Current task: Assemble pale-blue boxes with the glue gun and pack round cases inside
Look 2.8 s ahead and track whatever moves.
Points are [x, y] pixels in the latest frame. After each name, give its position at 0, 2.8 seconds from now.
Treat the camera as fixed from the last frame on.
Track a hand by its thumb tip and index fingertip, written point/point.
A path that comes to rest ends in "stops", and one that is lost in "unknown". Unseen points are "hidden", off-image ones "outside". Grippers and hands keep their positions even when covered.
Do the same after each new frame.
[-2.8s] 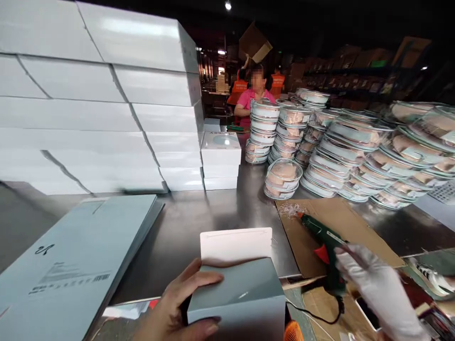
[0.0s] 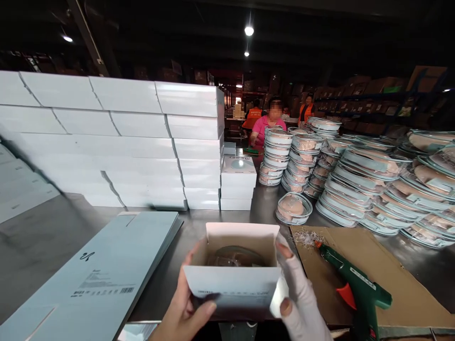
pale-blue box: [233, 279] [243, 279]
left hand: [208, 291]/[203, 249] [222, 294]/[233, 262]

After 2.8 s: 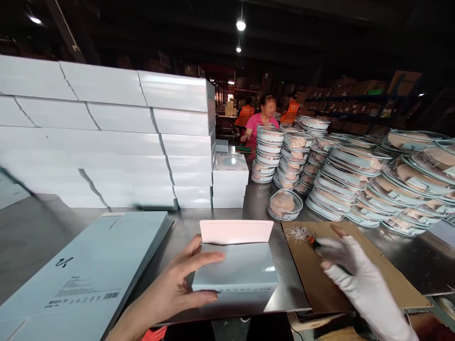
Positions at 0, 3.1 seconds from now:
pale-blue box: [235, 275] [241, 155]
pale-blue box: [82, 273] [245, 270]
left hand: [215, 291]/[225, 259] [214, 275]/[209, 238]

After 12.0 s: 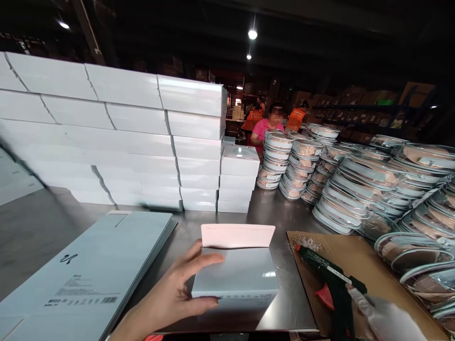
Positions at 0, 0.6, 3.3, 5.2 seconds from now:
pale-blue box: [235, 278] [234, 282] [241, 147] [241, 147]
pale-blue box: [89, 273] [89, 273] [215, 271] [249, 321]
left hand: [210, 299]/[218, 259] [213, 292]/[222, 277] [185, 290]/[194, 264] outside/[239, 305]
right hand: [340, 275]/[343, 285] [260, 319]/[251, 279] [304, 310]/[344, 247] unknown

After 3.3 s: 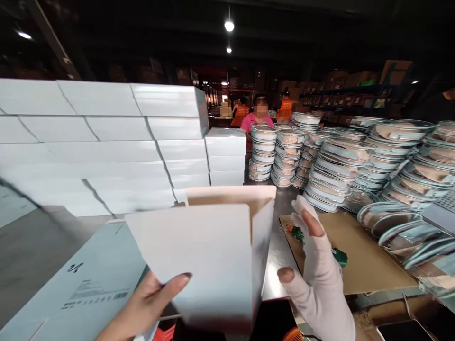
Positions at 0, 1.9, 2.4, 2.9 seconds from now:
green hot glue gun: [333, 254] hidden [311, 299] [336, 258]
pale-blue box: [210, 256] [241, 290] [237, 302] [239, 313]
left hand: [183, 272]/[191, 253] [234, 318]/[234, 280] [218, 317]/[215, 282] [214, 335]/[216, 299]

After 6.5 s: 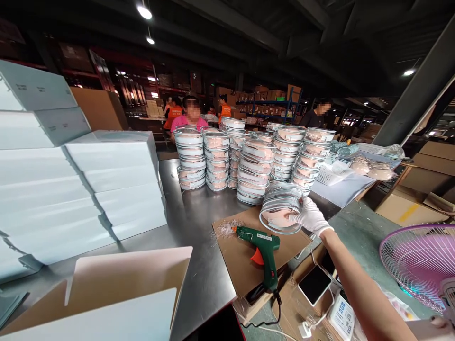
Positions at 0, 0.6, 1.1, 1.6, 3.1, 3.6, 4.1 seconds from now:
green hot glue gun: [262, 246] [262, 246] [262, 246] [262, 246] [158, 286] [219, 249] [230, 237]
pale-blue box: hidden hidden [135, 316] [107, 317] [141, 282] [135, 288] [140, 292]
wrapped round cases: [282, 216] [294, 195] [35, 297] [111, 290] hidden hidden hidden
right hand: [288, 213]/[296, 200] [303, 184]/[306, 185] [72, 311]/[66, 233] [142, 303]/[142, 261] [153, 313]/[152, 319] [222, 257]/[210, 282] [220, 240]/[229, 210]

